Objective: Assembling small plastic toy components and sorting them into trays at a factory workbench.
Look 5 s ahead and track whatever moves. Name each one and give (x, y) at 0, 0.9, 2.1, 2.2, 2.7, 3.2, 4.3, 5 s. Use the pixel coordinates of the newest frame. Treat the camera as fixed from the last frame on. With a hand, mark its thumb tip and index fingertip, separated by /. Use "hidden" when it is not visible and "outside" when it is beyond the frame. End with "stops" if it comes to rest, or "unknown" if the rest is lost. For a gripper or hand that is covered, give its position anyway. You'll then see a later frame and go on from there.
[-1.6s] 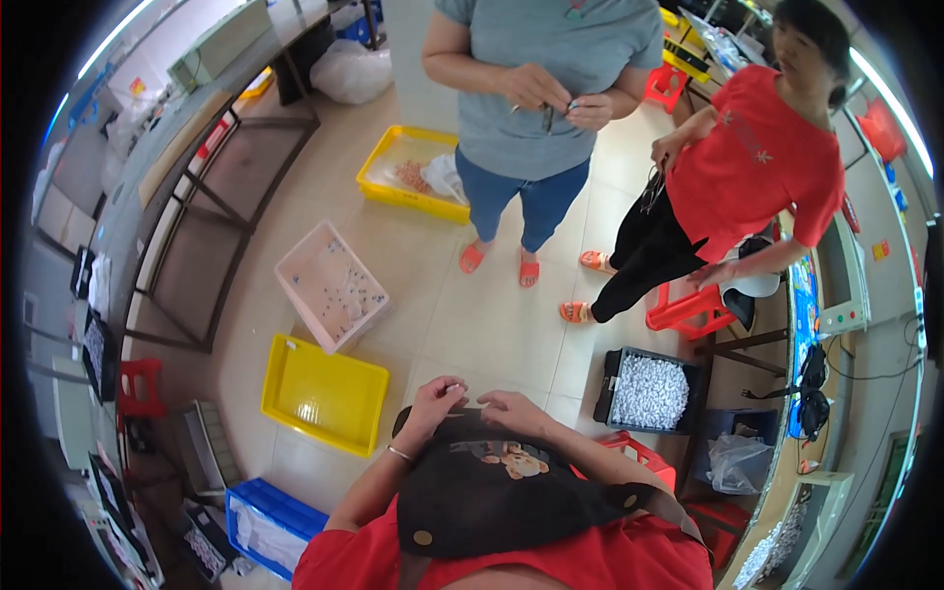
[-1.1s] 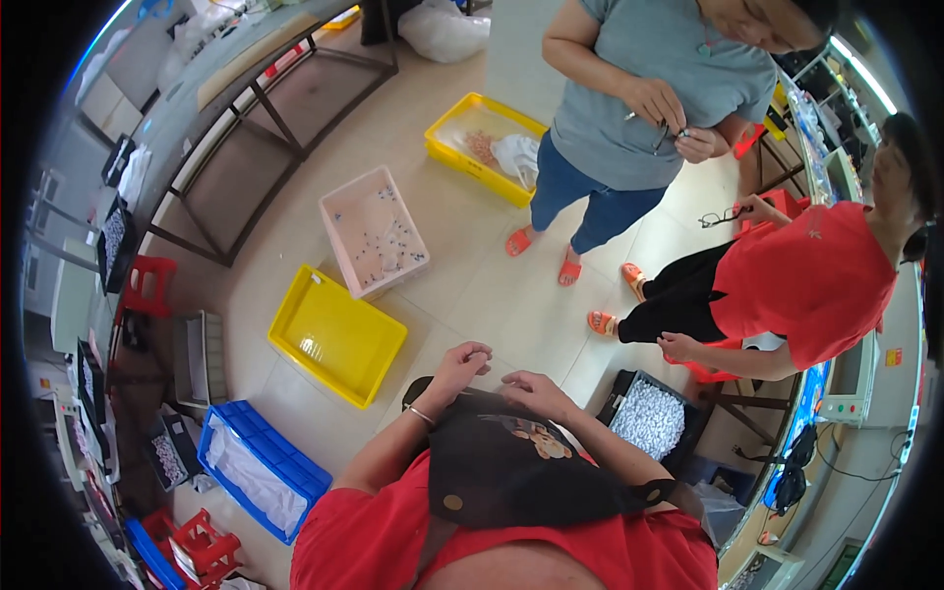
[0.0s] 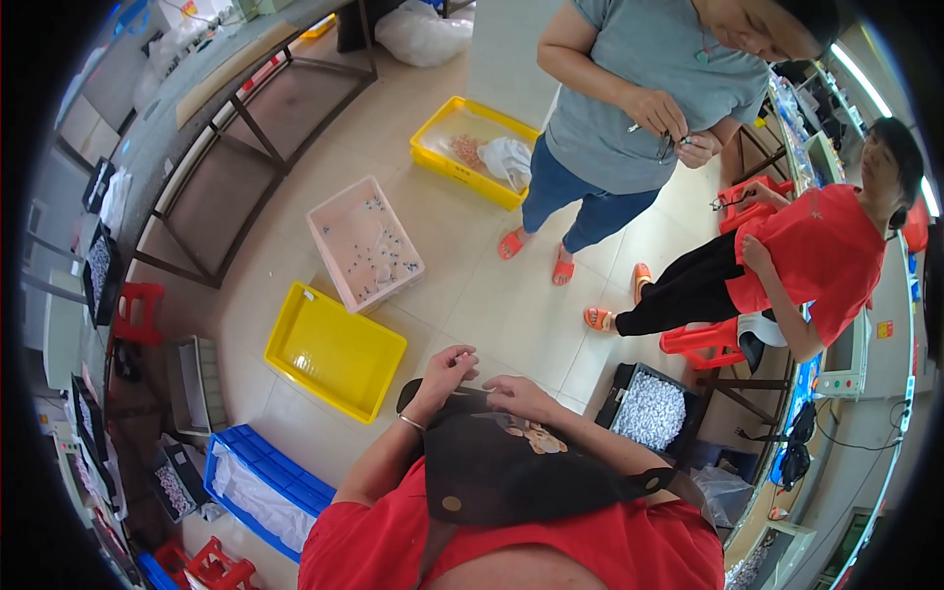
small white and pink plastic toy part: (459, 358) (449, 347) (461, 347) (461, 346) (457, 352) (463, 362) (427, 397) (328, 518)
small white and blue plastic toy part: (684, 142) (684, 142) (684, 142) (684, 142) (684, 142) (684, 142) (467, 407) (312, 515)
left hand: (473, 360)/(474, 353) (458, 350)/(459, 342) (466, 350)/(467, 343) (465, 353)/(467, 346) (466, 356)/(467, 348) (472, 366)/(473, 359) (435, 398)/(436, 387) (323, 514)/(332, 508)
right hand: (493, 401)/(485, 389) (472, 393)/(467, 383) (476, 392)/(472, 380) (476, 394)/(471, 382) (473, 391)/(469, 380) (603, 238)/(606, 217) (472, 386)/(467, 395) (324, 498)/(329, 496)

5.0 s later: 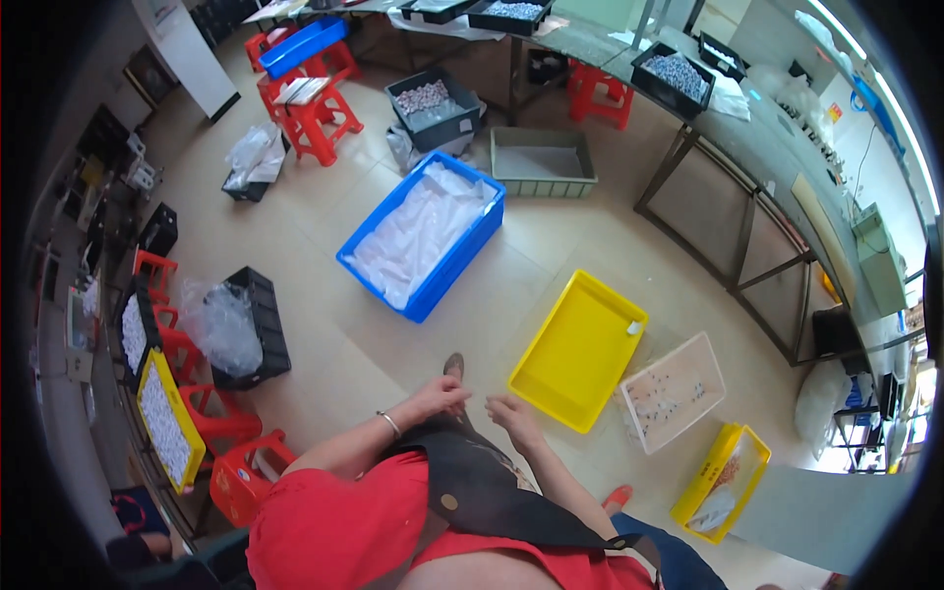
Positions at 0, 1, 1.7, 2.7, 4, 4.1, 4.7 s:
small white and pink plastic toy part: (459, 389) (468, 165) (460, 203) (209, 290) (294, 97) (308, 83) outside
small white and blue plastic toy part: (490, 403) (562, 41) hidden hidden hidden hidden hidden
left hand: (469, 391)/(470, 394) (471, 161)/(470, 166) (464, 204)/(462, 202) (208, 291)/(210, 288) (292, 94)/(297, 96) (307, 79)/(312, 82) outside
right hand: (494, 401)/(489, 398) (570, 49)/(567, 51) (484, 240)/(484, 244) (339, 274)/(343, 275) (310, 96)/(313, 99) (319, 86)/(324, 88) (369, 31)/(372, 33)

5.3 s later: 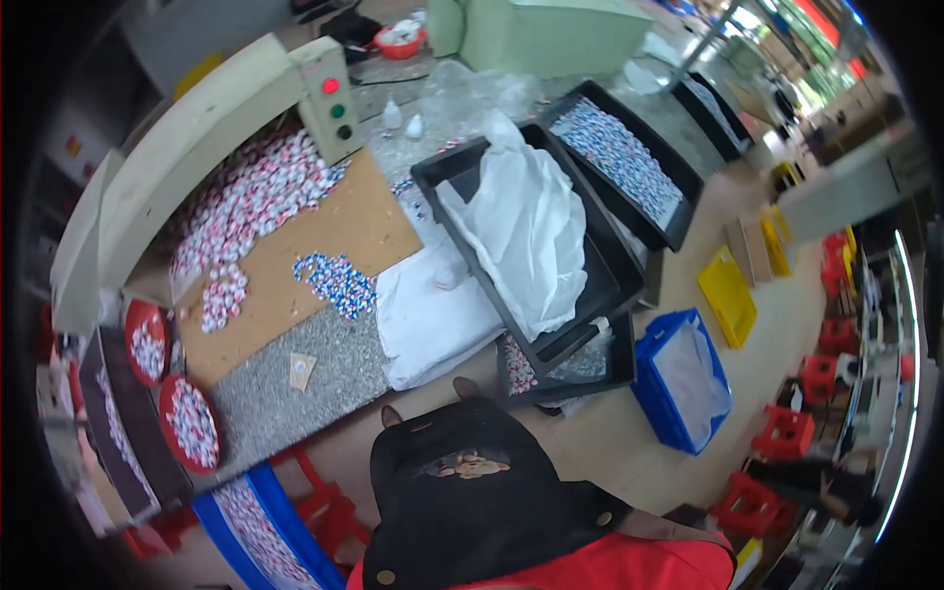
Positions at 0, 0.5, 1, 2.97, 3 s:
left hand: (361, 444)/(356, 446) (349, 439)/(348, 437) (368, 458)/(371, 456) (291, 565)/(300, 552) (292, 565)/(302, 550)
right hand: (593, 487)/(593, 483) (525, 566)/(528, 561) (535, 570)/(539, 563) (501, 567)/(491, 556) (515, 577)/(504, 564)

